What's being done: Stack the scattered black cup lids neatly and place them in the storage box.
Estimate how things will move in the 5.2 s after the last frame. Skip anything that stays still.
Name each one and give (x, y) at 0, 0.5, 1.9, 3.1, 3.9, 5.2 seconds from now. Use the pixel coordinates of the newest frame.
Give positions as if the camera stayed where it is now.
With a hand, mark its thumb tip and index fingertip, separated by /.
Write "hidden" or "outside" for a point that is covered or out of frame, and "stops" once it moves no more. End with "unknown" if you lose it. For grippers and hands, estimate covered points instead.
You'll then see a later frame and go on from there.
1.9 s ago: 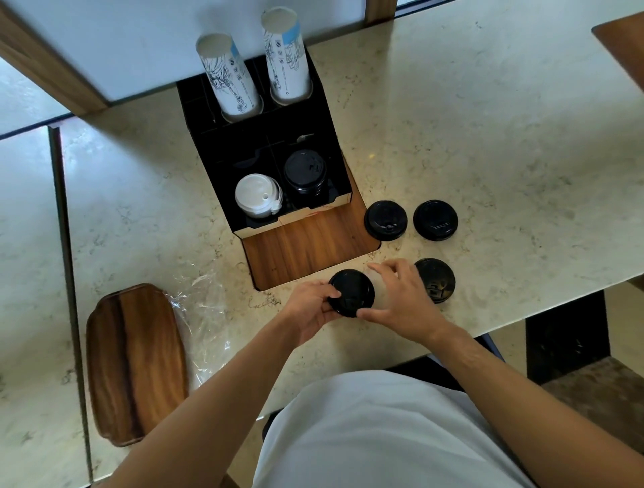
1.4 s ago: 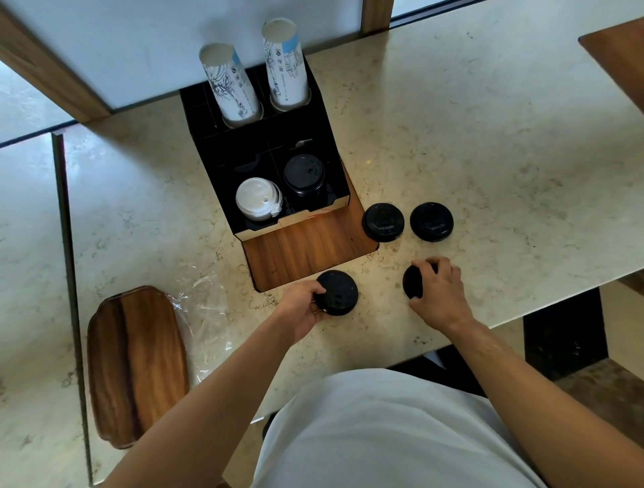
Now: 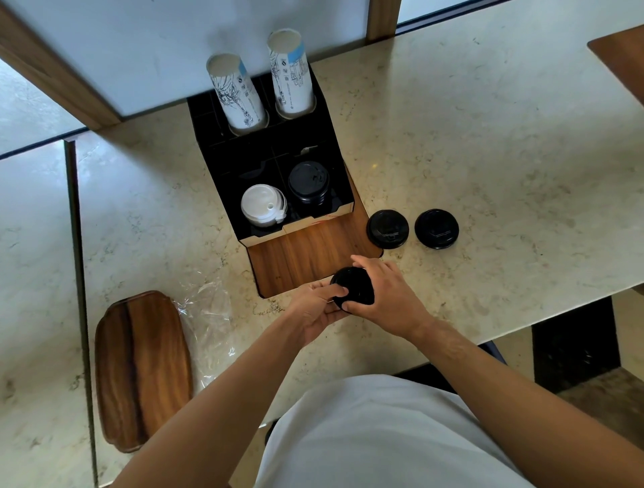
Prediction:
black cup lid: (352, 288) (352, 268) hidden hidden hidden hidden
black cup lid: (387, 228) (387, 228) (347, 253) (346, 286) (358, 265) hidden
black cup lid: (436, 228) (436, 228) (436, 228) (436, 228) (434, 226) (342, 279)
left hand: (348, 296)/(348, 289) (343, 270)/(341, 273) (328, 268)/(331, 265) (342, 291)/(338, 285) (357, 267)/(348, 262) (330, 278)/(337, 285)
right hand: (342, 302)/(354, 255) (341, 283)/(354, 241) (349, 277)/(347, 221) (344, 312)/(346, 245) (426, 244)/(450, 206) (329, 303)/(349, 256)

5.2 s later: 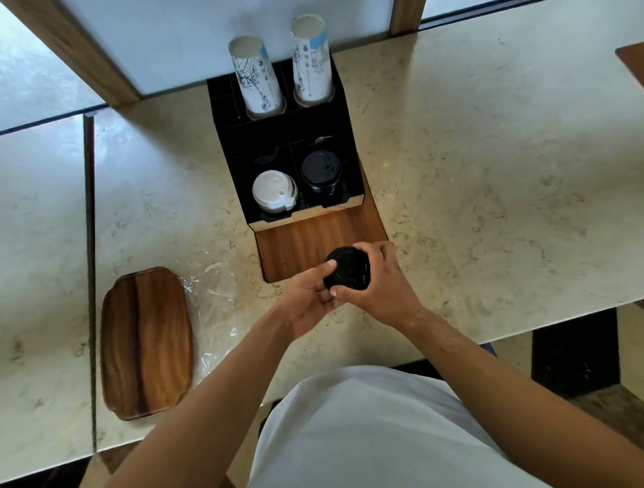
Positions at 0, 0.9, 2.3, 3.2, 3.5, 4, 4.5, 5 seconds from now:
black cup lid: (347, 269) (329, 264) (320, 170) (317, 160) stops
left hand: (336, 266)/(342, 274) (318, 267)/(320, 267) (304, 182)/(304, 187) (305, 176)/(306, 184) (305, 177)/(308, 188) (306, 175)/(307, 189) (287, 185)/(293, 192) (233, 252)/(239, 254)
right hand: (333, 290)/(356, 247) (336, 267)/(343, 249) (338, 162)/(343, 153) (335, 150)/(332, 145) (335, 152)/(335, 145) (338, 153)/(339, 146) (339, 165)/(342, 150) (296, 244)/(295, 239)

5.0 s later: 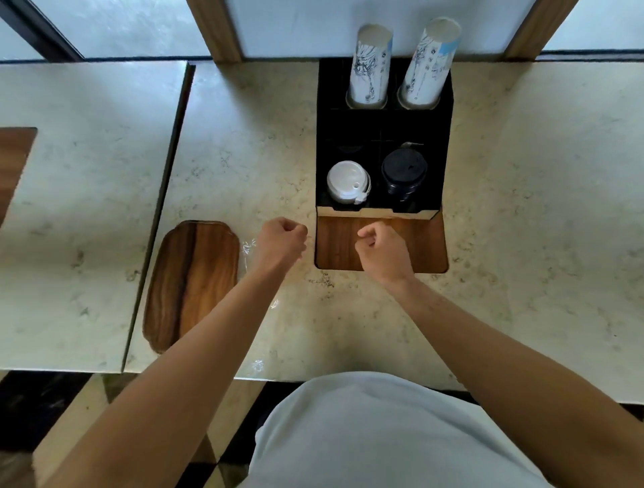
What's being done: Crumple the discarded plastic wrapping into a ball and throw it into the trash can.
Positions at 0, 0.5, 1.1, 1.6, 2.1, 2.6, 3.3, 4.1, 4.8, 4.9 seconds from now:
clear plastic wrapping: (258, 294) (258, 294) (265, 298) (327, 294) (376, 282) (374, 286) (375, 306) (381, 299) (376, 294) (376, 296)
left hand: (300, 230)/(305, 234) (227, 295)/(229, 289) (244, 309)/(240, 299) (299, 304)/(304, 303) (335, 321)/(353, 305) (340, 339)/(362, 324) (358, 325)/(360, 320) (344, 313)/(356, 296) (368, 296)/(366, 294) (368, 300)/(367, 296)
right hand: (362, 240)/(361, 234) (290, 300)/(296, 308) (281, 307)/(280, 313) (343, 308)/(335, 305) (396, 324)/(393, 312) (389, 312)/(388, 324) (394, 322)/(385, 318) (407, 310)/(402, 304) (400, 301)/(394, 305) (400, 304)/(391, 304)

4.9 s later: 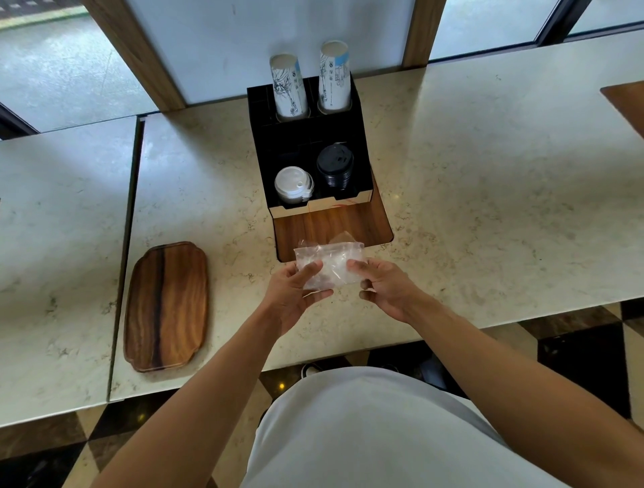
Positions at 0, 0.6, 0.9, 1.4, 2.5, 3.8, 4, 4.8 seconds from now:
clear plastic wrapping: (329, 264) (327, 278) (327, 275) (330, 280) (369, 278) (514, 409) (488, 396) (470, 384)
left hand: (321, 265)/(322, 267) (328, 282)/(326, 279) (328, 279)/(320, 279) (338, 264)/(341, 270) (362, 292)/(361, 288) (499, 406)/(501, 405) (476, 395)/(482, 393) (458, 383)/(457, 373)
right hand: (348, 263)/(343, 267) (341, 273)/(342, 283) (338, 275)/(346, 274) (325, 281)/(326, 275) (373, 290)/(373, 292) (511, 421)/(514, 423) (486, 408)/(486, 408) (468, 396)/(468, 394)

